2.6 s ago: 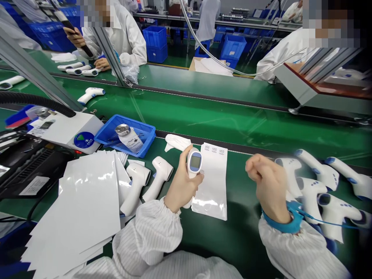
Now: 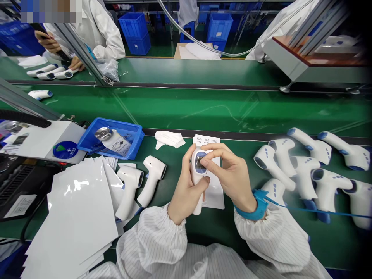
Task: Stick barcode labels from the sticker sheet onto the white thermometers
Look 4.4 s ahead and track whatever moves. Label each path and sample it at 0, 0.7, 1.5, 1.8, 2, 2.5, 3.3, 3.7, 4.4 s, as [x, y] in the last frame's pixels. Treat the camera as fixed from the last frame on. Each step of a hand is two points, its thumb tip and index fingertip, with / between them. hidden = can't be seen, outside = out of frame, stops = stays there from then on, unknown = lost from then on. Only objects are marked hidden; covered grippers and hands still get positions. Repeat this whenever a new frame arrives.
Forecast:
white and blue thermometer: [199, 177] [198, 179] [198, 180] [198, 180] [198, 179] [192, 164] [197, 182] [201, 185] [197, 91]
small printed label: [201, 161] [202, 164] [202, 165] [202, 166] [202, 168] [198, 170] [200, 165] [204, 173] hidden
left hand: [209, 175]/[194, 145] [202, 170]/[194, 147] [203, 171]/[195, 148] [203, 173]/[196, 150] [200, 168]/[198, 153] [196, 162]/[192, 154] [206, 183]/[196, 150] [210, 196]/[203, 157] [196, 168]/[198, 160]
right hand: [202, 160]/[203, 163] [201, 158]/[202, 161] [202, 156]/[204, 160] [201, 154]/[210, 151] [199, 155]/[204, 160] [203, 163]/[206, 167] [203, 166]/[207, 149] [207, 154]/[200, 157] [227, 136]/[227, 130]

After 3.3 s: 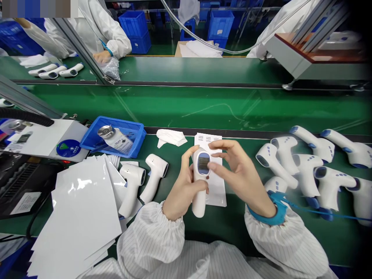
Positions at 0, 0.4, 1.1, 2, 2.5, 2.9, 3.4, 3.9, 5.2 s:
white and blue thermometer: [201, 178] [206, 181] [202, 86] stops
white and blue thermometer: [273, 163] [273, 163] [273, 163] [191, 161] [192, 172] [199, 170] [198, 160] [201, 164] [202, 164]
white sticker sheet: [213, 175] [213, 175] [213, 175] [210, 166] [209, 181] [214, 182] stops
small printed label: [203, 163] [207, 170] hidden hidden hidden hidden hidden hidden hidden
small printed label: hidden hidden [217, 139] [217, 139] [217, 139] [217, 139] [214, 147] [215, 147] [205, 150]
left hand: [209, 180]/[199, 147] [214, 193]/[206, 154] [199, 165]/[200, 158] [202, 158]/[182, 139] [202, 164]/[190, 147] [210, 163]/[194, 146] [208, 155]/[194, 140] [209, 157]/[196, 142] [211, 162]/[200, 141]
right hand: [207, 163]/[210, 147] [210, 151]/[203, 154] [229, 134]/[229, 128] [200, 186]/[194, 174] [208, 200]/[203, 187] [219, 147]/[216, 148] [216, 145]/[212, 147] [215, 144]/[213, 146] [208, 149]/[207, 151]

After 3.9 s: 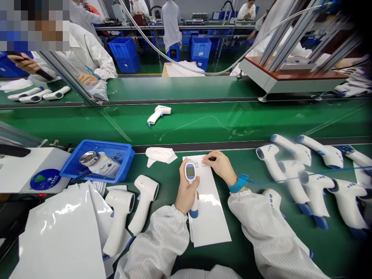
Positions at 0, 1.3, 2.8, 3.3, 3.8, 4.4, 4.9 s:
white and blue thermometer: [191, 183] [192, 182] [192, 183] [192, 183] [192, 183] [187, 171] [188, 184]
small printed label: [205, 162] [193, 170] [192, 171] [192, 171] [192, 172] [192, 175] [188, 173]
left hand: [198, 174]/[185, 159] [201, 179]/[189, 158] [194, 176]/[186, 160] [194, 177]/[188, 159] [194, 173]/[193, 161] [190, 171]/[187, 160] [185, 168]/[185, 160]
right hand: [205, 158]/[203, 160] [196, 166]/[196, 168] [195, 166]/[196, 168] [197, 167]/[196, 168] [196, 168]/[196, 169] [197, 171]/[200, 176] [193, 180]/[198, 170]

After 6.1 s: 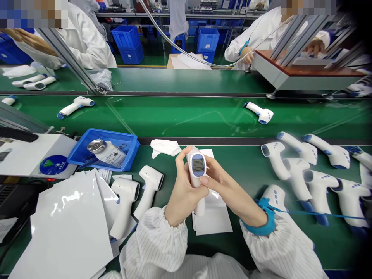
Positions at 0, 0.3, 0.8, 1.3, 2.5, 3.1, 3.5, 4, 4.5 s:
white and blue thermometer: [198, 176] [199, 178] [198, 171] [198, 177] [200, 181] stops
small printed label: [198, 164] [199, 165] [203, 169] [204, 167] [203, 166] [204, 168] [203, 169] [204, 171] [205, 171]
left hand: [210, 185]/[192, 149] [212, 186]/[194, 150] [208, 189]/[193, 152] [208, 186]/[191, 149] [213, 192]/[196, 149] [215, 192]/[197, 150] [205, 174]/[193, 150] [206, 178]/[194, 151] [207, 179]/[196, 152]
right hand: [199, 177]/[194, 156] [206, 178]/[198, 164] [208, 161]/[211, 161] [205, 172]/[212, 165] [207, 170]/[213, 162] [208, 171]/[214, 164] [210, 173]/[213, 166] [206, 165]/[213, 153] [209, 164]/[215, 153]

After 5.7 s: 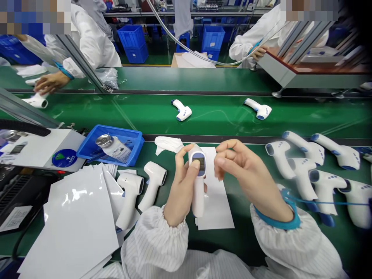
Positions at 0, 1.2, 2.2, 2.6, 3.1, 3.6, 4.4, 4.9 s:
white and blue thermometer: [198, 177] [170, 88] stops
white and blue thermometer: [182, 110] [162, 110] [258, 157] stops
white and blue thermometer: [258, 109] [258, 109] [258, 109] [207, 93] [186, 179] [193, 161] [202, 166] [202, 164]
left hand: [198, 159]/[192, 148] [185, 162]/[188, 155] [193, 162]/[194, 160] [180, 155]/[183, 151] [197, 166]/[183, 149] [199, 160]/[190, 143] [210, 169]/[198, 146] [208, 172]/[195, 145]
right hand: [214, 156]/[216, 153] [163, 110]/[169, 107] unknown

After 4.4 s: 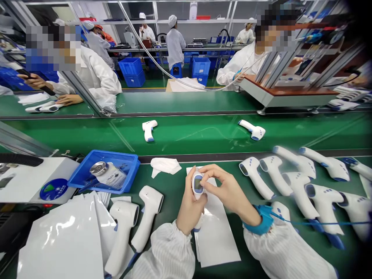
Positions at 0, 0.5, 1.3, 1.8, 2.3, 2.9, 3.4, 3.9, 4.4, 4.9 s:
white and blue thermometer: [198, 194] [196, 192] [194, 197] [194, 196] [186, 188] [178, 185] [185, 201] [190, 185] [207, 126] [207, 126]
white and blue thermometer: [253, 129] [253, 129] [253, 129] [253, 129] [253, 129] [253, 129] [253, 129] [253, 129] [190, 131] [176, 192]
small printed label: [199, 184] [198, 184] [197, 184] [197, 183] [195, 190] [191, 187] [194, 187] [202, 178] hidden hidden
left hand: [207, 193]/[194, 167] [206, 196]/[191, 167] [202, 194]/[190, 168] [197, 190]/[190, 169] [191, 182]/[189, 175] [188, 183]/[184, 173] [203, 204]/[192, 173] [205, 207]/[184, 165] [196, 191]/[195, 177] [183, 183]/[185, 168]
right hand: [202, 182]/[203, 184] [200, 178]/[200, 180] [198, 177]/[199, 180] [199, 177]/[200, 179] [198, 179]/[199, 177] [193, 193]/[197, 184] [190, 185]/[188, 177] [194, 192]/[190, 183] [194, 131]/[199, 128] [194, 179]/[182, 163]

